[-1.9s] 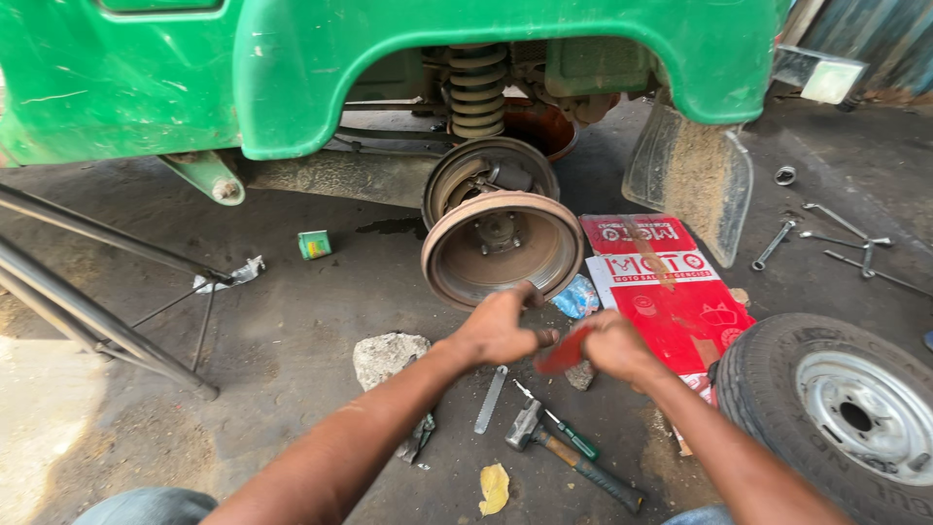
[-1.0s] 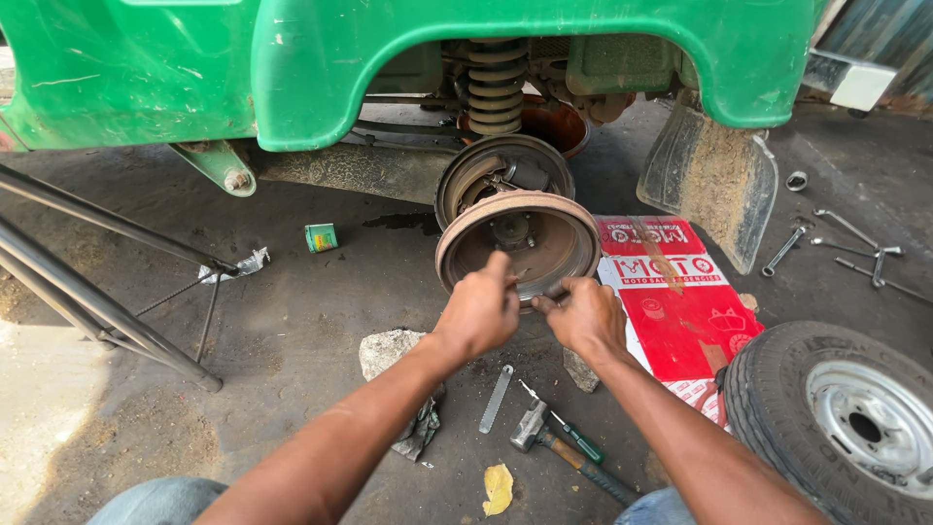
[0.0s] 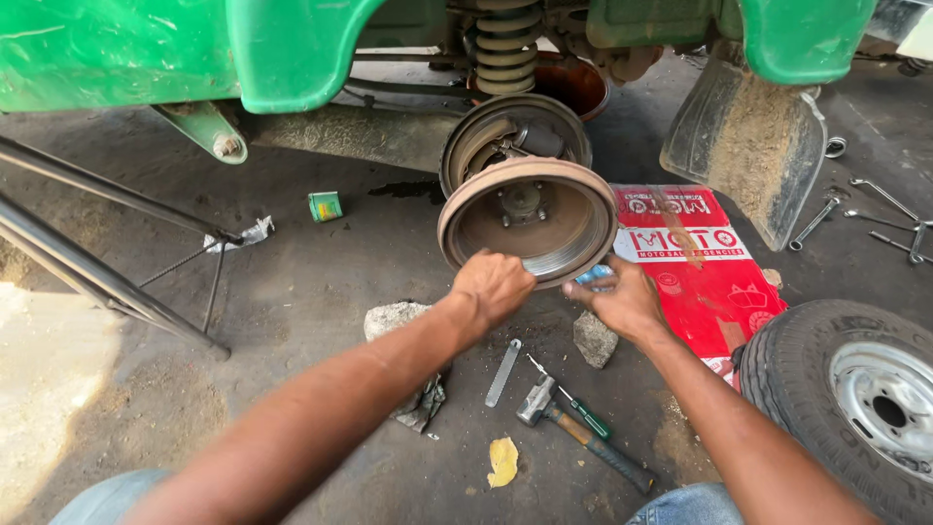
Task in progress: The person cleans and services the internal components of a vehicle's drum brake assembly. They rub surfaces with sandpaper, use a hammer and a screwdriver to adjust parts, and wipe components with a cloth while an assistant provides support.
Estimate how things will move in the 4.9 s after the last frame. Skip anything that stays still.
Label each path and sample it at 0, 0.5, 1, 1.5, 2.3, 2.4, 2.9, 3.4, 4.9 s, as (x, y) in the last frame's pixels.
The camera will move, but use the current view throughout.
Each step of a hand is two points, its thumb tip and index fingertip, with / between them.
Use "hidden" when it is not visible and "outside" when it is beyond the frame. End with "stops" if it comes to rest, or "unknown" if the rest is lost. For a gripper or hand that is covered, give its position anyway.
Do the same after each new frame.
left hand: (515, 293)/(513, 297) (533, 282)/(533, 285) (549, 272)/(544, 271) (572, 246)/(569, 243) (531, 282)/(533, 284) (522, 280)/(522, 285) (581, 234)/(584, 222) (479, 290)/(472, 291) (518, 290)/(516, 297)
right hand: (565, 289)/(590, 263) (577, 281)/(583, 268) (574, 276)/(575, 262) (574, 273)/(576, 257) (569, 277)/(571, 269) (567, 277)/(569, 269) (603, 245)/(607, 230) (553, 285)/(559, 281) (604, 231)/(621, 194)

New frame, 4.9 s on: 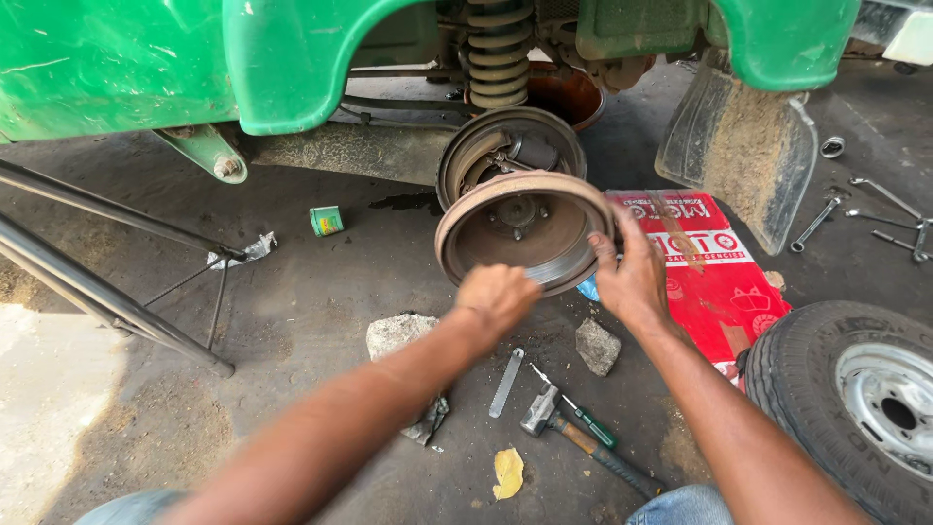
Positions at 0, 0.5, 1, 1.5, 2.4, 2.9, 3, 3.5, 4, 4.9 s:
rusty round brake drum: (525, 236) (522, 237) (522, 237) (516, 227) (511, 236) (522, 232) (527, 233) (533, 233) (546, 226) (527, 224)
red sandpaper piece: hidden (507, 270) (498, 256) (514, 267) (483, 277) (465, 288) (463, 277) (471, 275) hidden hidden
left hand: (513, 297)/(512, 304) (505, 279)/(512, 273) (478, 275)/(472, 255) (482, 202)/(461, 168) (476, 186)/(457, 162) (473, 176)/(463, 174) (472, 176)/(461, 176) (462, 188)/(458, 197) (447, 189)/(453, 196) (474, 158)/(455, 169)
right hand: (595, 236)/(612, 199) (554, 322)/(564, 301) (531, 267)/(515, 248) (518, 299)/(494, 262) (489, 310)/(485, 286) (480, 269)/(483, 267) (472, 254)/(462, 253) (482, 278)/(473, 265) (488, 301)/(483, 269) (484, 279)/(494, 258)

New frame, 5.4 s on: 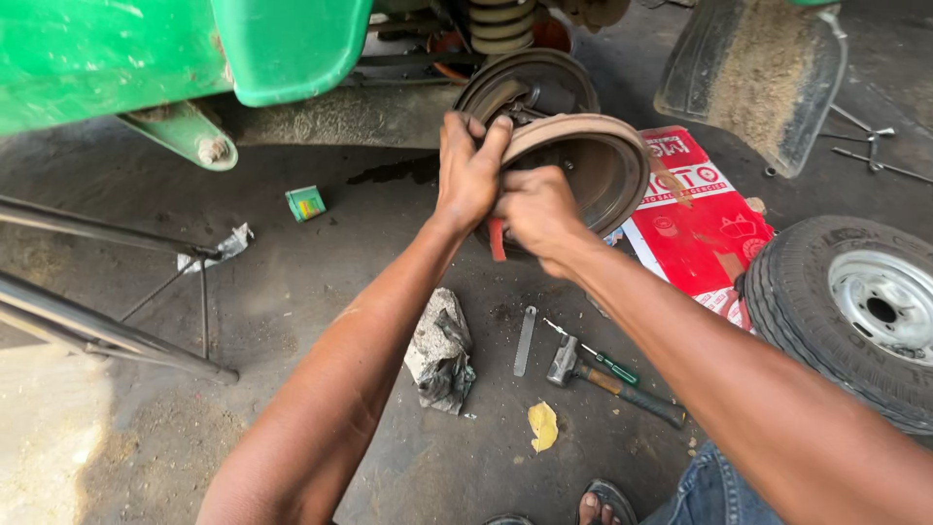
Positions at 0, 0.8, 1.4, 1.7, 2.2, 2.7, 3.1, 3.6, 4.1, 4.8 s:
rusty round brake drum: (564, 184) (560, 192) (563, 189) (562, 182) (566, 187) (563, 180) (559, 191) (549, 182) (579, 240) (507, 345)
red sandpaper piece: (497, 238) (536, 234) (564, 231) (551, 228) (544, 233) (498, 227) (594, 238) (595, 191) (631, 240) (631, 307)
left hand: (501, 123)/(473, 135) (549, 156)/(539, 112) (520, 177)/(475, 115) (547, 157)/(523, 96) (517, 171)/(501, 127) (507, 188)/(488, 137) (510, 192)/(479, 142) (501, 190)/(468, 179) (530, 229)/(505, 219) (489, 322)/(479, 308)
right hand: (503, 227)/(494, 233) (586, 247)/(571, 218) (587, 266)/(571, 232) (568, 264)/(552, 224) (540, 262)/(539, 241) (514, 254)/(512, 250) (612, 256)/(591, 235) (599, 208)/(607, 194) (640, 257)/(638, 237) (648, 312)/(644, 302)

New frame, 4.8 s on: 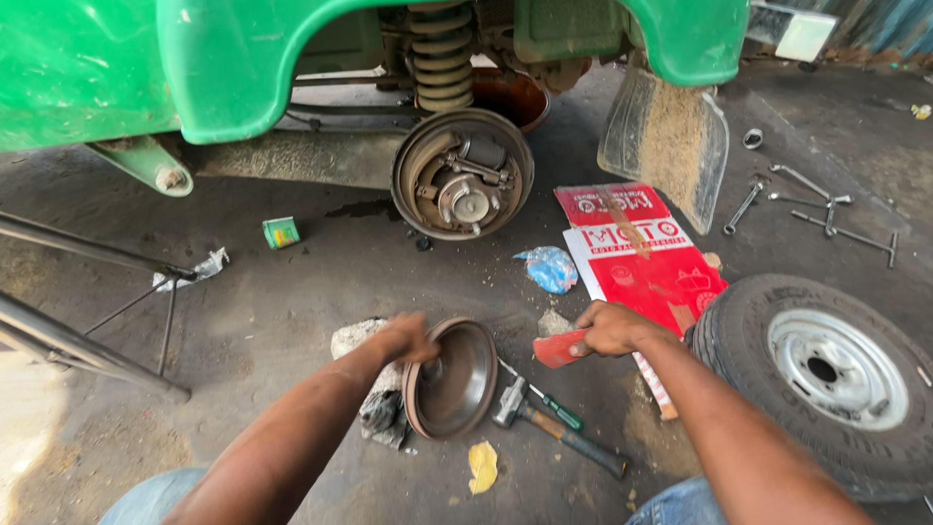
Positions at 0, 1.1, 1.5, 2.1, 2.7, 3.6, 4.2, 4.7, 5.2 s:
red sandpaper piece: (560, 347) (538, 334) (541, 293) (498, 216) (371, 103) (382, 110) hidden hidden hidden
dirty grey-green rag: (383, 413) (369, 409) (396, 335) (426, 279) (490, 95) (473, 119) (419, 143) (441, 128) (494, 134)
left hand: (425, 352)/(419, 338) (340, 415)/(352, 394) (385, 310)/(389, 317) (494, 243)/(483, 218) (381, 110)/(369, 117) (385, 123)/(372, 113) (382, 132)/(374, 134) (380, 126)/(368, 132) (369, 134)/(369, 131)
right hand: (573, 353)/(574, 344) (550, 341)/(552, 325) (551, 295)/(558, 296) (502, 219)/(501, 218) (481, 114)/(490, 76) (481, 140)/(498, 121) (450, 138)/(447, 141) (455, 134)/(451, 104) (424, 158)/(422, 163)

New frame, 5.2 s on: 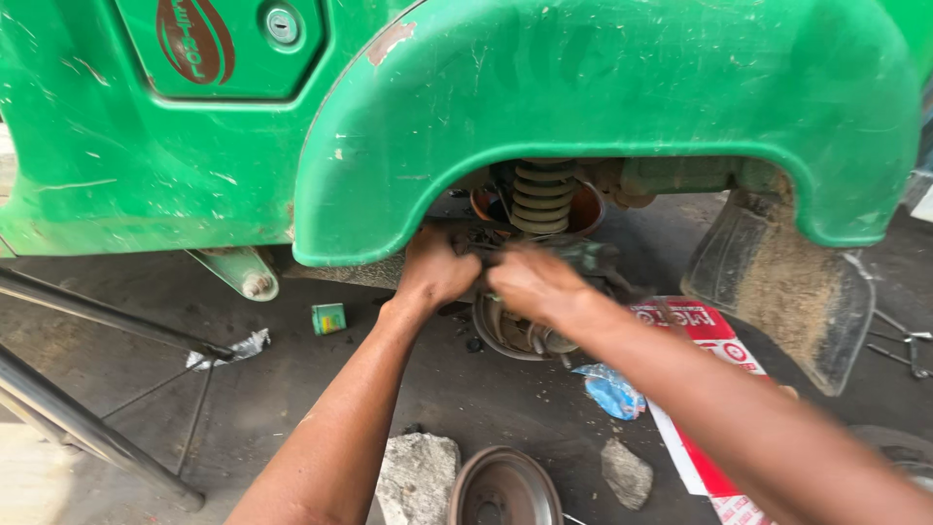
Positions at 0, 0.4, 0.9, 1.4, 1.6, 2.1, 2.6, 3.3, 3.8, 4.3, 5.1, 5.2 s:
dirty grey-green rag: (590, 265) (571, 259) (508, 253) (578, 273) (608, 281) (585, 262) (563, 245) (617, 319) (624, 304) (600, 394) (540, 360) (511, 372)
left hand: (463, 255)/(460, 250) (463, 260)/(454, 256) (494, 269)/(498, 242) (470, 242)/(468, 228) (465, 228)/(462, 222) (469, 235)/(470, 221) (469, 232)/(470, 211) (505, 241)/(501, 238) (504, 257)/(496, 251) (507, 257)/(494, 253) (488, 267)/(479, 263) (488, 271)/(478, 267)
right hand: (511, 279)/(506, 282) (596, 266)/(580, 239) (552, 269)/(512, 245) (545, 250)/(511, 225) (519, 274)/(500, 268) (532, 262)/(528, 246) (598, 258)/(569, 235) (640, 285)/(606, 269) (638, 274)/(621, 263) (615, 354)/(617, 336) (545, 362)/(553, 354) (519, 368)/(520, 363)

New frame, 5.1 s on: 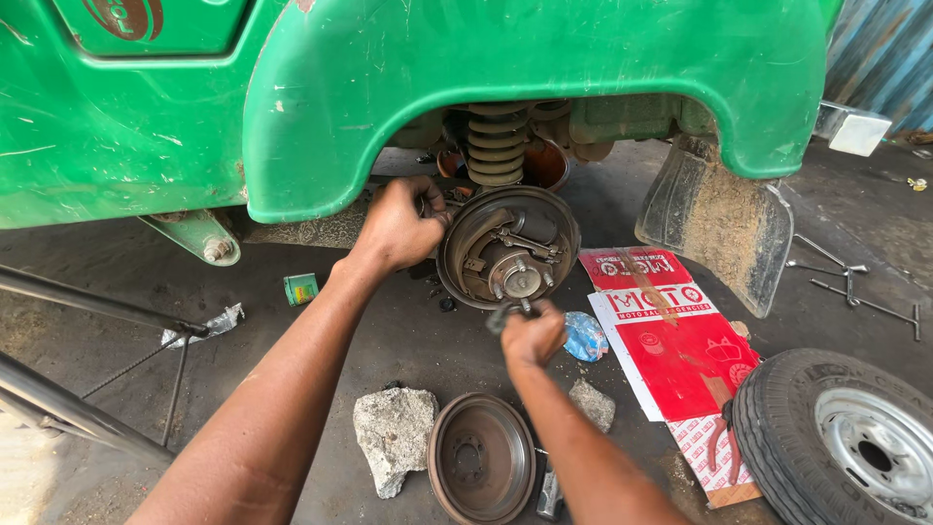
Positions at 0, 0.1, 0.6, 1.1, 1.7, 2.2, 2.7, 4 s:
dirty grey-green rag: (510, 314) (483, 327) (560, 325) (558, 333) (550, 297) (572, 292) (562, 289) (503, 345)
left hand: (443, 218)/(435, 215) (444, 222)/(434, 219) (464, 221)/(450, 218) (494, 208)/(476, 202) (490, 205)/(475, 196) (488, 205)/(475, 193) (490, 207)/(473, 198) (489, 208)/(465, 199)
right hand: (515, 315)/(523, 307) (491, 323)/(491, 318) (562, 311)/(561, 301) (571, 296)/(571, 284) (569, 273)/(567, 259) (575, 254)/(578, 243) (563, 283)/(561, 275) (542, 316)/(547, 305)

